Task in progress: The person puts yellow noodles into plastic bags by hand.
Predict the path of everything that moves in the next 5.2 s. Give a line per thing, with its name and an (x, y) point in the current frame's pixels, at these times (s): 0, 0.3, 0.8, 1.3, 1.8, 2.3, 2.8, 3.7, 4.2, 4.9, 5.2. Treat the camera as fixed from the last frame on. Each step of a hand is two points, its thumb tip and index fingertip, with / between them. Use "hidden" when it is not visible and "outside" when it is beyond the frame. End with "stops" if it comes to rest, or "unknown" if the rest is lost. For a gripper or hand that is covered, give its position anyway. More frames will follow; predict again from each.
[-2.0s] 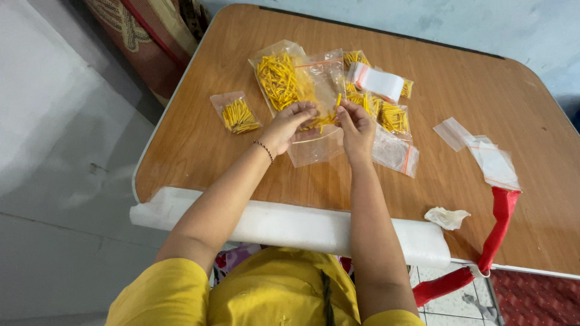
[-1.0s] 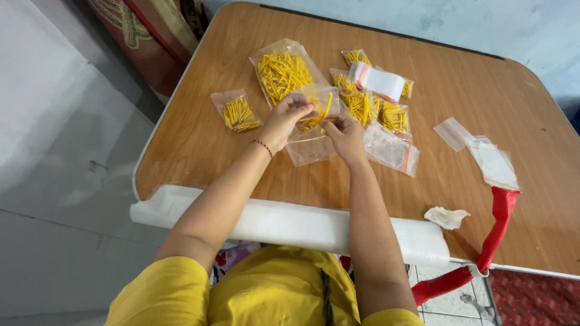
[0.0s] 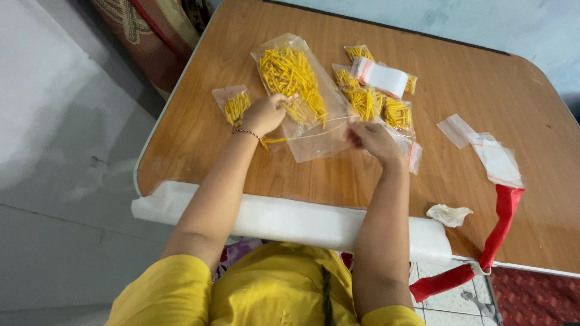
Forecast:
small clear zip bag: (285, 125) (288, 128) (287, 124) (286, 129) (288, 144) (286, 160) (277, 157) (278, 160) (280, 158) (282, 154) (283, 150)
left hand: (283, 112)/(288, 106) (301, 117)/(291, 98) (309, 120)/(291, 91) (306, 141)/(296, 96) (296, 165)/(309, 130) (295, 177)/(309, 150) (290, 168)/(300, 140) (290, 173)/(297, 147) (292, 172)/(299, 145) (292, 170)/(301, 141) (294, 166)/(304, 133)
right hand: (350, 122)/(347, 134) (349, 142)/(349, 143) (324, 137)/(325, 109) (319, 125)/(318, 112) (311, 139)/(309, 113) (297, 148)/(286, 115) (301, 138)/(298, 111) (299, 129)/(304, 128) (302, 130)/(305, 130) (303, 147)/(307, 147) (319, 158)/(323, 162)

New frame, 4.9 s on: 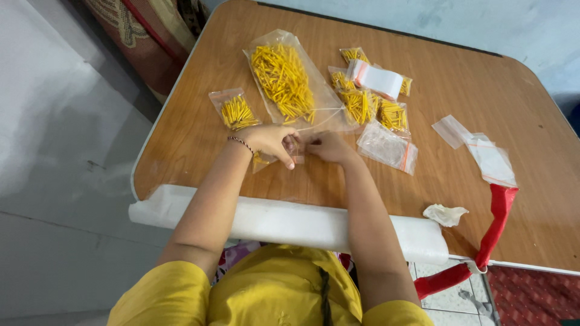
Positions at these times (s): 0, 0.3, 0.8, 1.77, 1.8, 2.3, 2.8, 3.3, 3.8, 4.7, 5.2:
small clear zip bag: (281, 156) (282, 151) (287, 142) (289, 151) (289, 151) (291, 149) (293, 157) (293, 152) (294, 144) (304, 136) (315, 124)
pinch of yellow noodles: hidden (314, 158) (313, 153) (310, 141) (310, 141) (310, 137) hidden hidden hidden hidden hidden
left hand: (291, 171)/(300, 143) (293, 167)/(303, 134) (295, 164)/(303, 123) (294, 134)/(300, 128) (294, 133)/(300, 128) (300, 128)/(303, 127) (306, 137)/(310, 126) (306, 128)/(308, 121) (304, 117)/(305, 113) (305, 131)/(308, 116) (301, 117)/(303, 100)
right hand: (302, 148)/(306, 148) (318, 159)/(321, 163) (324, 144)/(316, 138) (319, 142)/(318, 134) (319, 142)/(318, 135) (317, 139)/(315, 130) (311, 132)/(316, 124) (313, 131)/(318, 127) (311, 129)/(315, 105) (327, 114)/(329, 92) (356, 105)/(357, 89)

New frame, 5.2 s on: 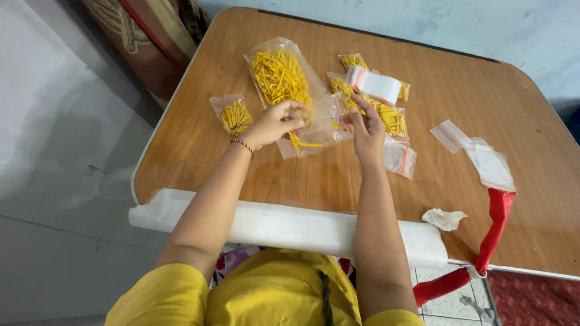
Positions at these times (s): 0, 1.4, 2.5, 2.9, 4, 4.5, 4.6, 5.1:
small clear zip bag: (314, 129) (309, 145) (296, 120) (299, 123) (320, 139) (299, 148) (285, 140) (288, 139)
large clear bag of yellow noodles: (289, 91) (289, 91) (289, 91) (289, 91) (297, 94) (307, 110) stops
left hand: (300, 121)/(302, 105) (289, 146)/(294, 135) (304, 131)/(293, 107) (313, 140)/(297, 112) (328, 142)/(331, 125) (329, 155)/(323, 137) (311, 137)/(303, 130) (309, 133)/(302, 126)
right hand: (354, 109)/(355, 94) (329, 125)/(330, 127) (340, 124)/(337, 149) (335, 137)/(329, 130) (311, 144)/(310, 129) (301, 147)/(304, 128) (298, 148)/(303, 127) (316, 132)/(315, 123)

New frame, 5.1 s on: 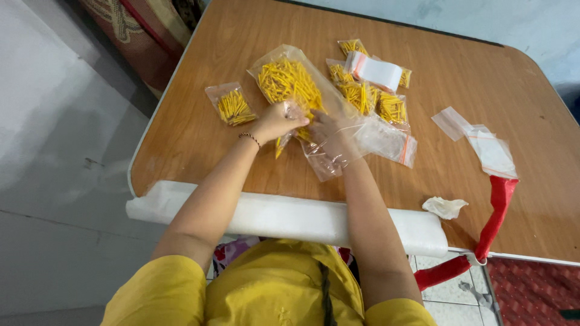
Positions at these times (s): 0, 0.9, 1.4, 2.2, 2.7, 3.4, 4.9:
small clear zip bag: (286, 129) (280, 111) (278, 110) stops
left hand: (307, 122)/(300, 116) (298, 104)/(289, 102) (301, 102)/(289, 99) (293, 98)/(281, 100) (291, 99)/(280, 99) (292, 101)/(279, 97) (293, 101)/(284, 98)
right hand: (314, 122)/(314, 112) (307, 136)/(323, 138) (313, 138)/(320, 135) (321, 132)/(321, 131) (315, 130)/(316, 128) (313, 141)/(317, 135) (322, 153)/(327, 149)

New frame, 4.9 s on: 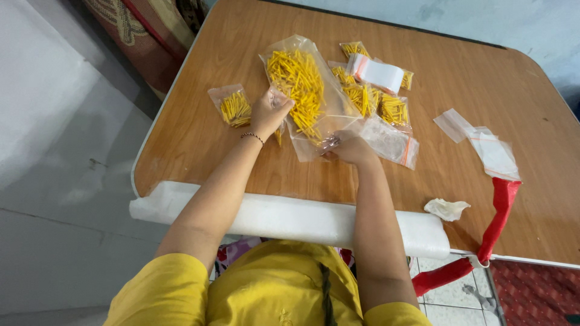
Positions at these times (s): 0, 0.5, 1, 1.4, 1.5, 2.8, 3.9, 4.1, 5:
small clear zip bag: (277, 109) (279, 110) (283, 109) (306, 118) (309, 122) (313, 126) (315, 130) (309, 119) (285, 120)
small bunch of yellow noodles: (319, 145) (327, 160) (335, 164) (338, 119) (334, 119) (322, 122) hidden hidden hidden
left hand: (294, 103)/(285, 100) (297, 107)/(287, 101) (308, 110)/(287, 91) (322, 143)/(312, 105) (326, 147)/(313, 107) (325, 142)/(316, 107) (327, 144)/(322, 112) (323, 133)/(310, 100) (271, 83)/(303, 85)
right hand: (323, 154)/(328, 150) (334, 159)/(340, 161) (344, 167)/(340, 166) (343, 127)/(341, 128) (341, 127)/(340, 124) (327, 130)/(323, 130) (314, 129)/(317, 125) (332, 117)/(332, 115) (321, 175)/(323, 174)

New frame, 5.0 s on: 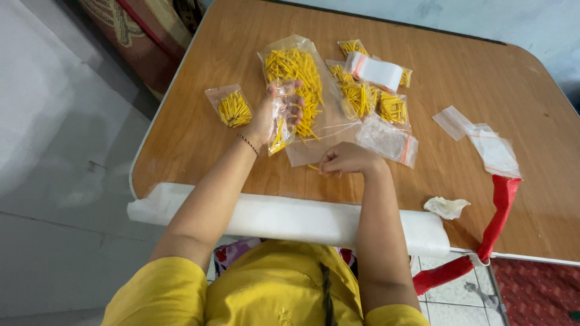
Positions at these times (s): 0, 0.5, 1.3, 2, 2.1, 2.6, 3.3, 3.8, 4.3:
small clear zip bag: (284, 120) (291, 141) (296, 155) (294, 158) (294, 158) (298, 148) (314, 115) stops
single yellow noodle stick: (314, 168) (328, 118) (322, 126) hidden hidden hidden hidden hidden hidden
left hand: (269, 83)/(300, 84) (304, 105)/(322, 116) (316, 116)/(326, 140) (322, 129)/(329, 144) (320, 128)/(328, 144) (319, 101)/(326, 112) (303, 110)/(299, 104) (299, 100)/(295, 96) (299, 99)/(297, 97)
right hand: (320, 174)/(323, 173) (340, 115)/(335, 110) (332, 129)/(328, 120) (316, 147)/(315, 140) (318, 148)/(314, 144) (325, 134)/(319, 132) (347, 106)/(343, 107) (340, 111)/(341, 104) (332, 116)/(336, 108)

